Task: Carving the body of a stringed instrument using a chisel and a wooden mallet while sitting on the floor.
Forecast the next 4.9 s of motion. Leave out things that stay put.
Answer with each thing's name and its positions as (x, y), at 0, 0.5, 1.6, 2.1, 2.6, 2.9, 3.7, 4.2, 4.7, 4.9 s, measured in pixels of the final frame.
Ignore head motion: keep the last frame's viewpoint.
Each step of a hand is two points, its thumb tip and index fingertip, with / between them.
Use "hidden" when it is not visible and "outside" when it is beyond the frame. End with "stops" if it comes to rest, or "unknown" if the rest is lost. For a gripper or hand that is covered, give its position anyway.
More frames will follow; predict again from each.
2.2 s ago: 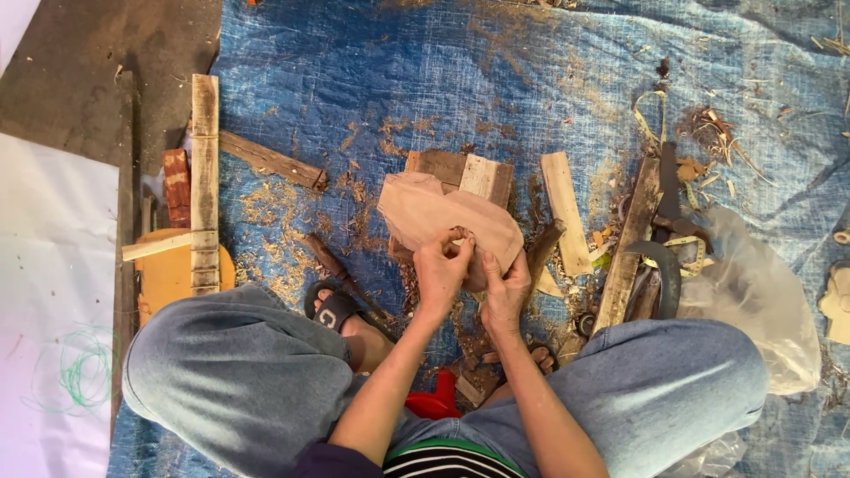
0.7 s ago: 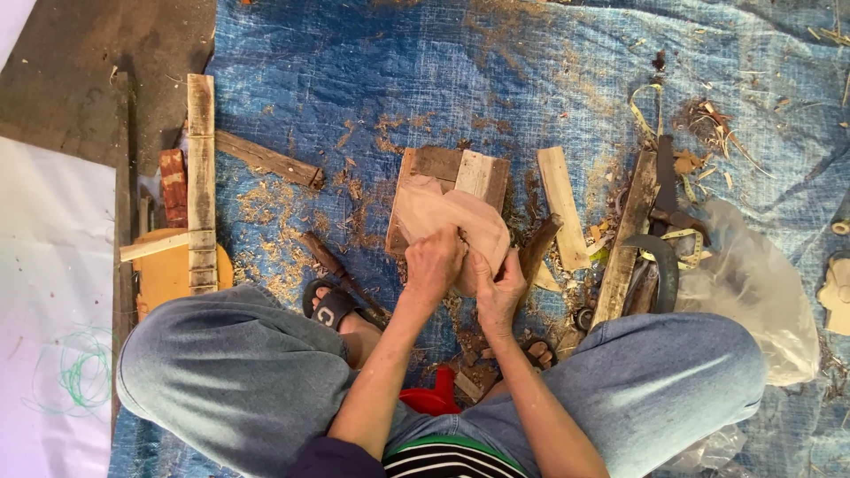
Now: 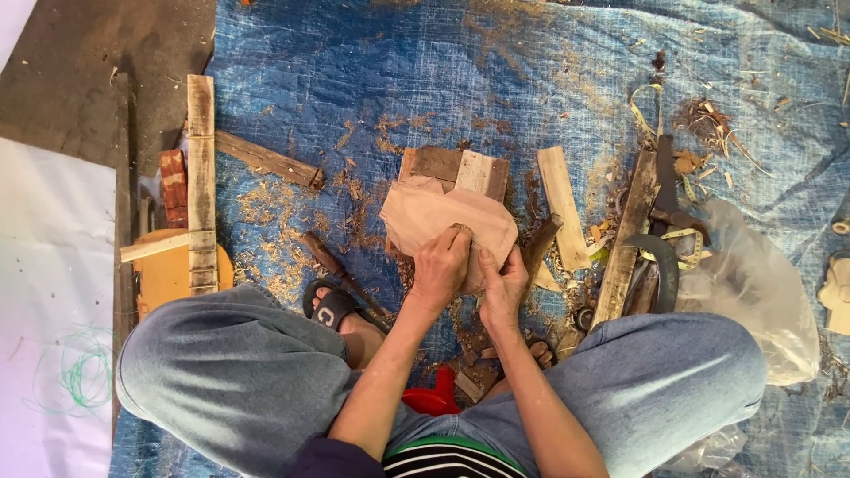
carved wooden instrument body: (448, 218) (444, 220) (452, 230) (453, 232) (446, 229) (449, 226) (447, 203) (440, 212) (428, 224) (422, 227)
wooden club mallet: (534, 255) (534, 255) (534, 255) (534, 255) (534, 255) (534, 255) (534, 255) (534, 255) (534, 255) (520, 271)
left hand: (466, 237)/(467, 236) (460, 239)/(461, 238) (401, 227)/(402, 225) (407, 225)/(407, 226) (398, 227)/(399, 228) (400, 229)/(399, 228) (460, 242)/(455, 232) (452, 242)/(443, 228) (431, 239)/(423, 229) (432, 245)/(422, 236)
right hand: (479, 248)/(492, 238) (472, 246)/(481, 247) (510, 220)/(500, 229) (508, 226)/(502, 230) (498, 230)/(496, 232) (500, 226)/(501, 223) (480, 235)/(487, 229) (501, 220)/(499, 224) (520, 233)/(523, 234) (510, 277)/(540, 275)

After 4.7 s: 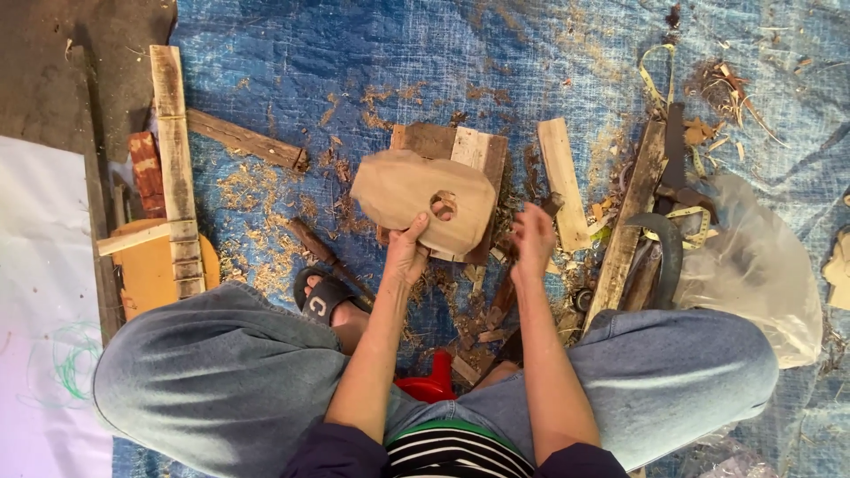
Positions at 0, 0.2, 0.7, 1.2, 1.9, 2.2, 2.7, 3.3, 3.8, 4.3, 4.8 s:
carved wooden instrument body: (424, 199) (417, 202) (440, 195) (438, 198) (445, 197) (444, 194) (445, 196) (446, 216) (433, 206) (428, 202) (425, 203)
wooden club mallet: (510, 276) (521, 249) (539, 241) (537, 217) (517, 236) (512, 229) (529, 244) (529, 253) (529, 253) (519, 230) (471, 234)
left hand: (427, 216)/(418, 205) (428, 221)/(417, 211) (437, 223)/(432, 249) (392, 206)/(377, 198) (400, 204)/(387, 194) (398, 203)/(385, 195) (386, 197)/(384, 197) (366, 180)/(379, 174) (378, 192)/(378, 202) (370, 200)/(373, 207) (371, 199)/(373, 205)
right hand: (522, 209)/(524, 209) (509, 252)/(540, 249) (521, 248)/(541, 247) (532, 243)/(555, 219) (529, 266)/(536, 233) (524, 264)/(528, 233) (525, 250)/(547, 230) (517, 214)/(519, 201) (507, 221)/(508, 221) (516, 256)/(531, 248) (504, 272)/(516, 249)

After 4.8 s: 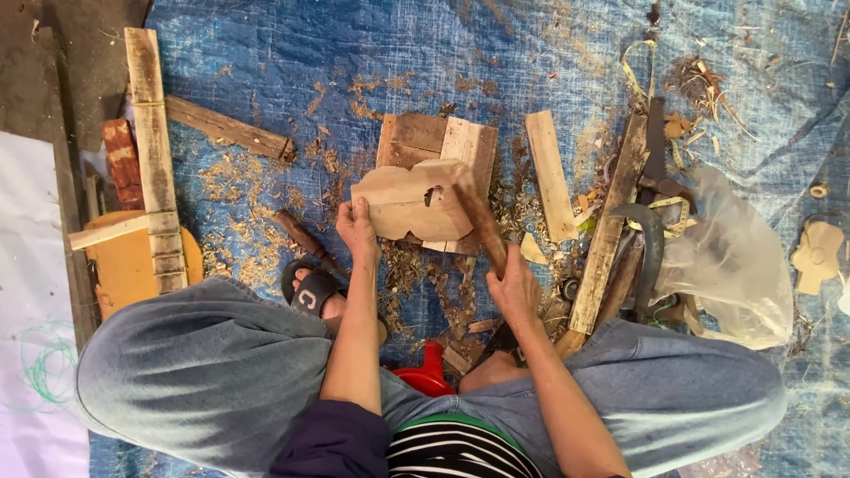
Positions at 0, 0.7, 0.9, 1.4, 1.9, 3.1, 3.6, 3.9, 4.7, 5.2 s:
carved wooden instrument body: (413, 200) (412, 200) (412, 198) (420, 198) (451, 215) (461, 222) (457, 214) (435, 210) (424, 191) (433, 192)
wooden club mallet: (486, 232) (470, 216) (477, 212) (529, 236) (528, 277) stops
left hand: (358, 196)/(360, 202) (360, 197)/(362, 203) (360, 197)/(362, 203) (360, 195)/(360, 196) (318, 191)/(374, 173) (378, 197)/(387, 182) (379, 183)/(383, 182) (368, 190)/(366, 180) (374, 199)/(358, 179) (379, 195)/(362, 178)
right hand: (493, 269)/(505, 246) (468, 257)/(480, 236) (468, 254)/(481, 238) (510, 247)/(528, 242) (545, 202)/(517, 203) (530, 204)/(520, 211) (522, 202)/(517, 214) (493, 202)/(489, 206) (465, 216)/(480, 185) (471, 213)/(494, 186)

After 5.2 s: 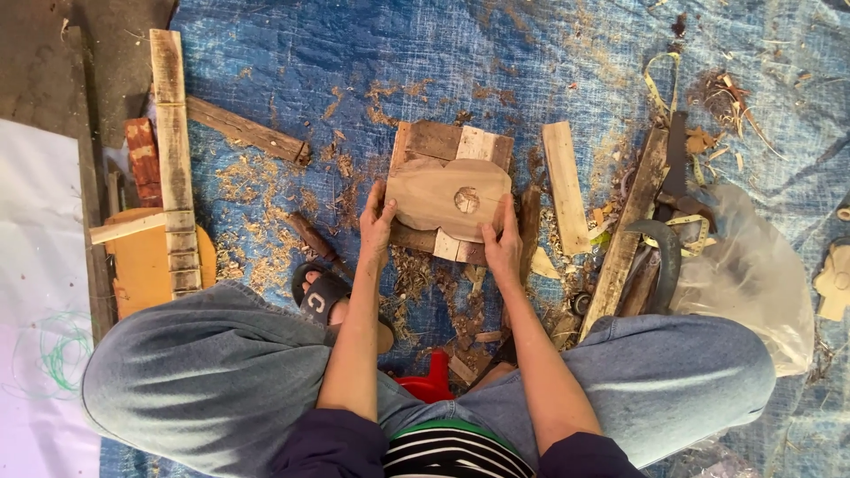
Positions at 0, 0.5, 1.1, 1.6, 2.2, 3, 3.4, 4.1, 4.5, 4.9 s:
wooden club mallet: (526, 246) (517, 246) (516, 247) (536, 227) (538, 227) (536, 224) (537, 223) (676, 138) (622, 136) (549, 166)
wooden-handled chisel: (324, 248) (322, 241) (328, 168) (458, 166) (505, 169) (510, 167) (512, 167) (514, 166) (520, 174) (515, 176)
left hand: (395, 199)/(378, 182) (333, 234)/(291, 225) (339, 161)/(314, 144) (470, 141)/(451, 146) (517, 162)/(499, 163) (519, 161)/(495, 164) (518, 159)/(503, 166) (517, 153)/(512, 154) (521, 168)/(514, 161) (514, 169)/(508, 166)
right hand: (486, 220)/(509, 194) (506, 253)/(531, 236) (500, 259)/(516, 258) (512, 238)/(525, 236) (512, 236)/(524, 236) (510, 234)/(523, 235) (513, 235)/(526, 233) (605, 206)/(666, 175) (579, 218)/(617, 184) (532, 225)/(544, 203)

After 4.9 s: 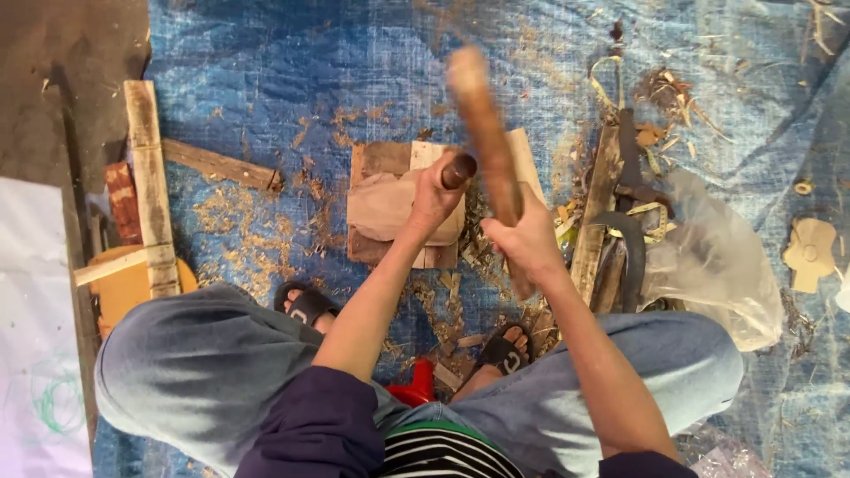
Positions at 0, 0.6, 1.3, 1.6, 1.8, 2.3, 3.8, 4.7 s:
wooden club mallet: (494, 166) (514, 203) (510, 204) (509, 206) (509, 209) (595, 111) (527, 155) (504, 205)
wooden-handled chisel: (454, 175) (374, 184) (406, 183) (424, 174) (431, 169) (440, 166) (442, 166) (476, 215)
left hand: (470, 175)/(464, 172) (384, 155)/(383, 172) (433, 174)/(423, 184) (450, 169)/(436, 176) (457, 163)/(445, 169) (460, 167)/(454, 166) (458, 169)/(454, 165) (494, 219)/(489, 208)
right hand: (488, 223)/(496, 201) (492, 219)/(497, 219) (487, 221)/(494, 220) (487, 226)/(494, 224) (485, 230)/(495, 225) (536, 178)/(564, 153) (483, 213)/(496, 193) (475, 227)/(484, 225)

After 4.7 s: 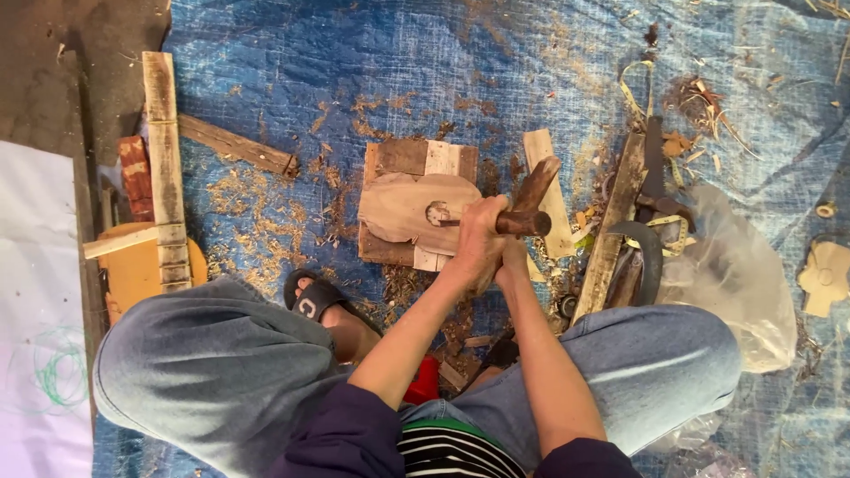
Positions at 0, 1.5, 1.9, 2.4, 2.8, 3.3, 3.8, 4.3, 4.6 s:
wooden club mallet: (519, 210) (506, 224) (520, 217) (656, 151) (539, 166) (502, 164) (519, 148) (526, 164) (497, 235)
wooden-handled chisel: (494, 220) (436, 192) (471, 184) (480, 180) (476, 183) (462, 172) (465, 181) stops
left hand: (512, 226)/(509, 214) (461, 183)/(450, 188) (492, 185)/(481, 185) (497, 186)/(489, 182) (499, 189)/(489, 186) (472, 185)/(472, 177) (481, 186)/(478, 180) (486, 190)/(476, 185) (492, 186)/(482, 187)
right hand: (489, 230)/(497, 228) (482, 230)/(491, 229) (491, 233)/(503, 228) (583, 216)/(641, 184) (536, 237)/(553, 207) (501, 235)/(514, 201) (517, 219)/(548, 181) (514, 229)/(535, 206) (476, 260)/(485, 249)

